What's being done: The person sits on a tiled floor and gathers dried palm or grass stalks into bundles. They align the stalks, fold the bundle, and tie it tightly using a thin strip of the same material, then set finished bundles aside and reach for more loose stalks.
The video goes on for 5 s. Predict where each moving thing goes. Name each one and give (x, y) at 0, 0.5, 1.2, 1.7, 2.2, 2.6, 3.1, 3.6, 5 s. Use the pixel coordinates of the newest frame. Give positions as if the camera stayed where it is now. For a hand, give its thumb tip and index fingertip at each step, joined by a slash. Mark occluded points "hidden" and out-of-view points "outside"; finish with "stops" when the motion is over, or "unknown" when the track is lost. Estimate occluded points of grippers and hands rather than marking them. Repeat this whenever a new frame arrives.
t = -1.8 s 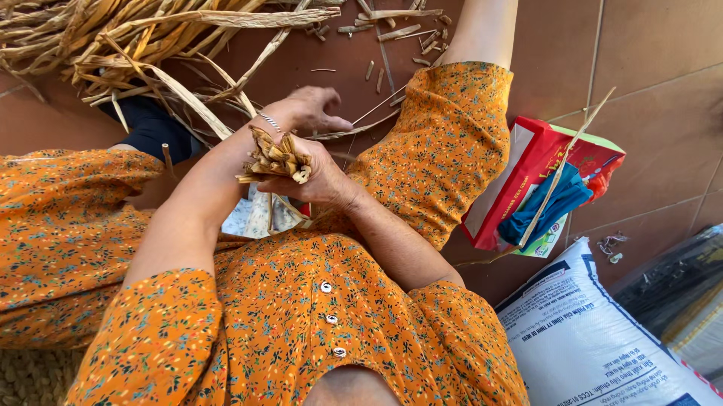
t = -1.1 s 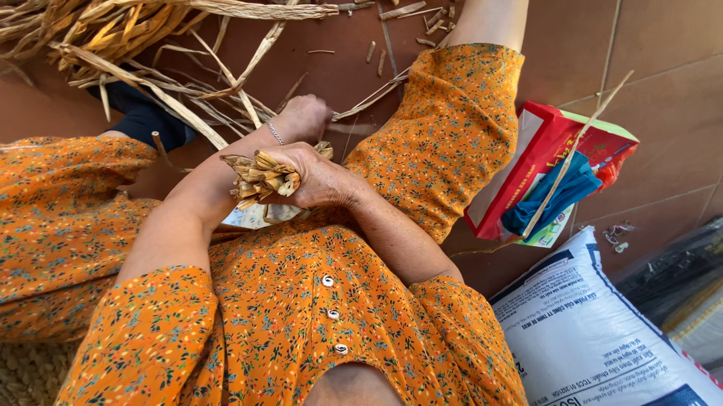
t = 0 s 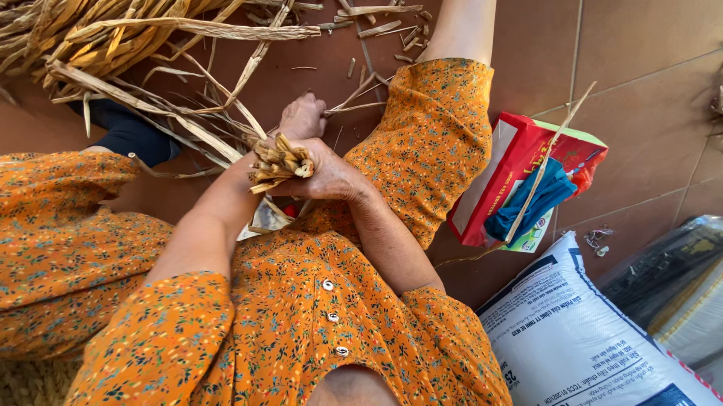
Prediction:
bundle of dried stalks: (279, 169) (273, 171) (329, 139) (331, 125) (331, 128) (360, 164) (345, 176) (349, 132) (343, 140)
left hand: (328, 117)/(328, 109) (313, 93)/(301, 87) (277, 61)/(293, 51) (293, 95)/(303, 105) (302, 104)/(309, 108) (256, 102)/(265, 90) (216, 18)/(215, 21) (269, 2)/outside (346, 98)/(356, 105)
right hand: (270, 196)/(262, 169) (265, 198)/(256, 171) (357, 74)/(351, 66) (353, 72)/(358, 57) (344, 85)/(344, 75) (447, 144)/(453, 122) (410, 123)/(375, 83) (382, 71)/(384, 54) (348, 103)/(348, 58)

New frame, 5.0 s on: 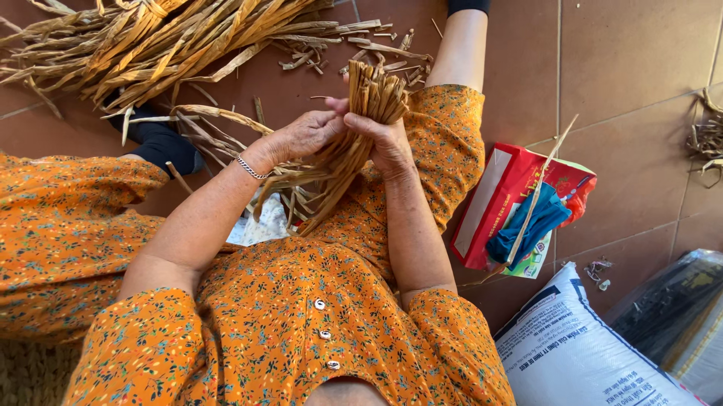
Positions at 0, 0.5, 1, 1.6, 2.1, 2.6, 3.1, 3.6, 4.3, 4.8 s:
bundle of dried stalks: (345, 156) (338, 144) (337, 137) (341, 128) (338, 136) (339, 133) (340, 133) (347, 129) stops
loose bunch of dried stalks: (215, 39) (215, 39) (222, 24) (218, 25) (218, 25) (218, 25) (218, 25) (218, 26) (218, 28) (227, 31)
left hand: (347, 119)/(356, 128) (271, 38)/(258, 13) outside (298, 41)/(301, 44) (324, 102)/(339, 110) (301, 129)/(295, 141) (291, 44)/(292, 34) (310, 20)/(306, 8) (312, 61)/(303, 48) (306, 28)/(311, 17)
right hand: (349, 119)/(349, 83) (355, 98)/(357, 104) (351, 91)/(354, 94) (359, 88)/(361, 75) (349, 111)/(339, 83) (365, 99)/(365, 79) (382, 80)/(373, 74) (376, 84)/(372, 76) (375, 84)/(376, 75) (378, 85)/(379, 75)

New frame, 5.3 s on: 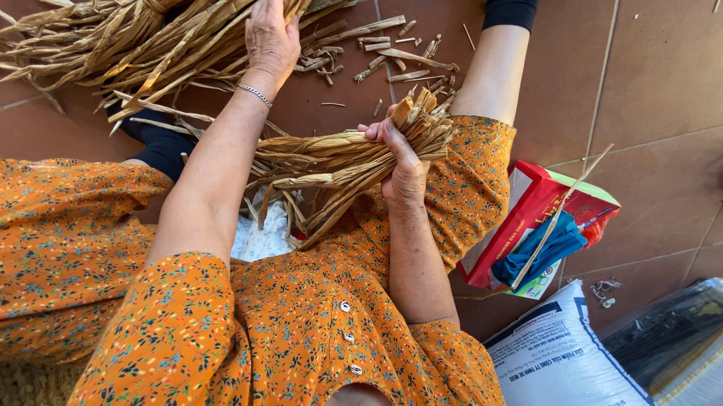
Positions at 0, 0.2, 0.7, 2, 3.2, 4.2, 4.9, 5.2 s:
bundle of dried stalks: (352, 160) (355, 161) (355, 162) (353, 163) (338, 150) (331, 214) (354, 165) (357, 160)
loose bunch of dried stalks: (220, 39) (227, 40) (225, 46) (225, 42) (230, 34) (230, 34) (220, 37) (239, 26)
left hand: (301, 2)/outside (311, 20)/(301, 1) (312, 50)/(302, 21) (356, 37)/(323, 7) (313, 100)/(356, 91) (220, 86)/(209, 79) (306, 20)/outside (333, 29)/outside
right hand: (388, 123)/(391, 108) (388, 126)/(392, 110) (386, 130)/(391, 113) (387, 128)/(392, 113) (366, 116)/(369, 92) (422, 200)/(411, 170) (388, 115)/(385, 110) (381, 119)/(382, 102)

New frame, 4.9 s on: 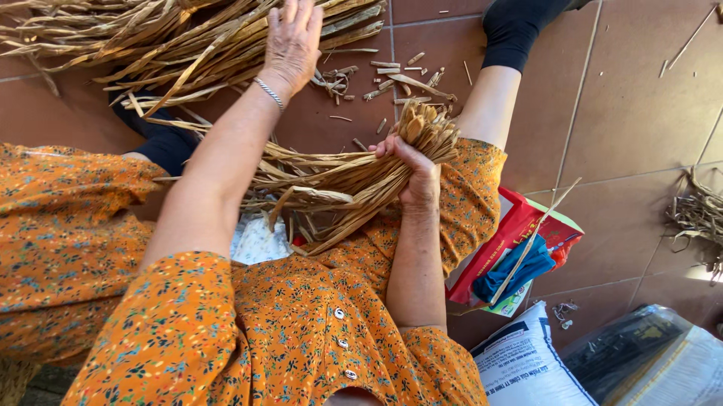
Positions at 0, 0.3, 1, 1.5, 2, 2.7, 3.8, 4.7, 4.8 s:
bundle of dried stalks: (361, 180) (367, 176) (368, 176) (353, 172) (355, 193) (346, 190) (348, 178) (359, 179) (359, 180)
loose bunch of dried stalks: (249, 51) (266, 44) (264, 38) (256, 48) (256, 48) (256, 48) (274, 56) (279, 49) (274, 51)
left hand: (326, 46)/outside (347, 57)/outside (340, 37)/(340, 13) (374, 118)/(373, 116) (370, 135)/(380, 137) (363, 139)/(361, 127) (297, 78)/(288, 24) (354, 53)/outside (355, 51)/(344, 7)
right hand: (398, 139)/(394, 134) (393, 141)/(394, 127) (394, 139)/(392, 133) (393, 140)/(393, 124) (376, 185)/(375, 127) (374, 145)/(370, 124) (376, 159)/(383, 134) (375, 171)/(380, 142) (375, 170)/(380, 140)

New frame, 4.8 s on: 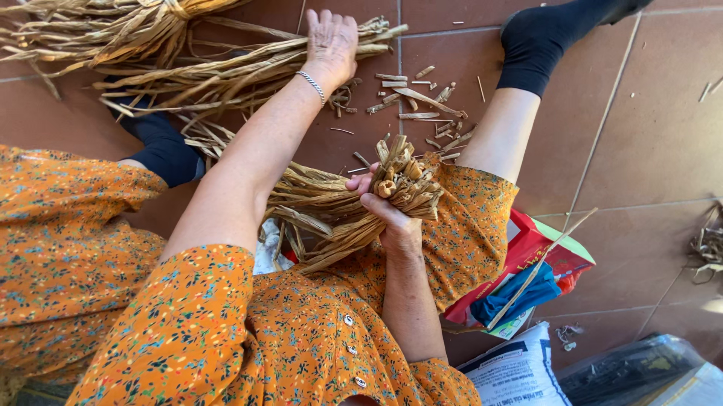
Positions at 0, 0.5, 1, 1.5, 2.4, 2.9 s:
bundle of dried stalks: (348, 209) (337, 209) (377, 259) (324, 341) outside (238, 386)
loose bunch of dried stalks: (265, 64) (232, 82) (77, 365) outside hidden hidden
left hand: (359, 60)/(348, 13) (331, 42)/(333, 4) (270, 200)/(243, 169) (268, 256)/(246, 238) outside/(243, 405) outside/(179, 350)
right hand: (365, 200)/(374, 167) (368, 192)/(376, 158) (437, 226)/(456, 188) (332, 348)/(355, 278) outside/(265, 378) outside/(241, 373)

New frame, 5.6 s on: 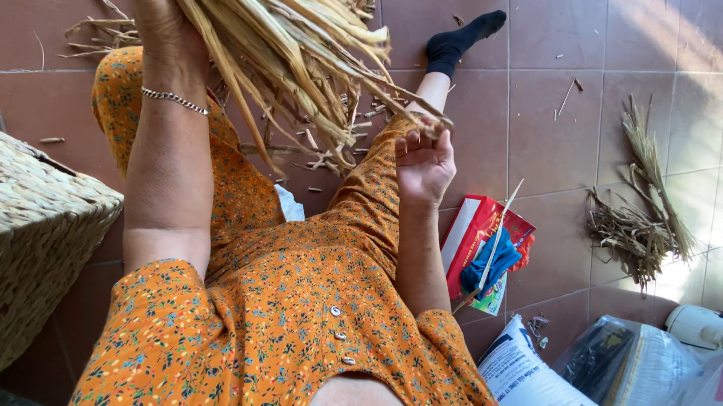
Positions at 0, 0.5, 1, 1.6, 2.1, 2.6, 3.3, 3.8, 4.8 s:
bundle of dried stalks: hidden (254, 22) (280, 67) (298, 66) (346, 116) (366, 118) (361, 130) (347, 139) (387, 185)
thin dried tying strip: hidden hidden hidden (503, 76) (424, 90) (420, 133) (428, 204) (412, 186) (401, 176)
right hand: (452, 136)/(438, 127) (378, 139)/(371, 152) (331, 100)/(337, 97) (494, 80)/(496, 76) (424, 88)/(421, 76) (434, 166)/(430, 146) (424, 190)/(432, 190) (422, 186)/(424, 186) (443, 171)/(436, 160)

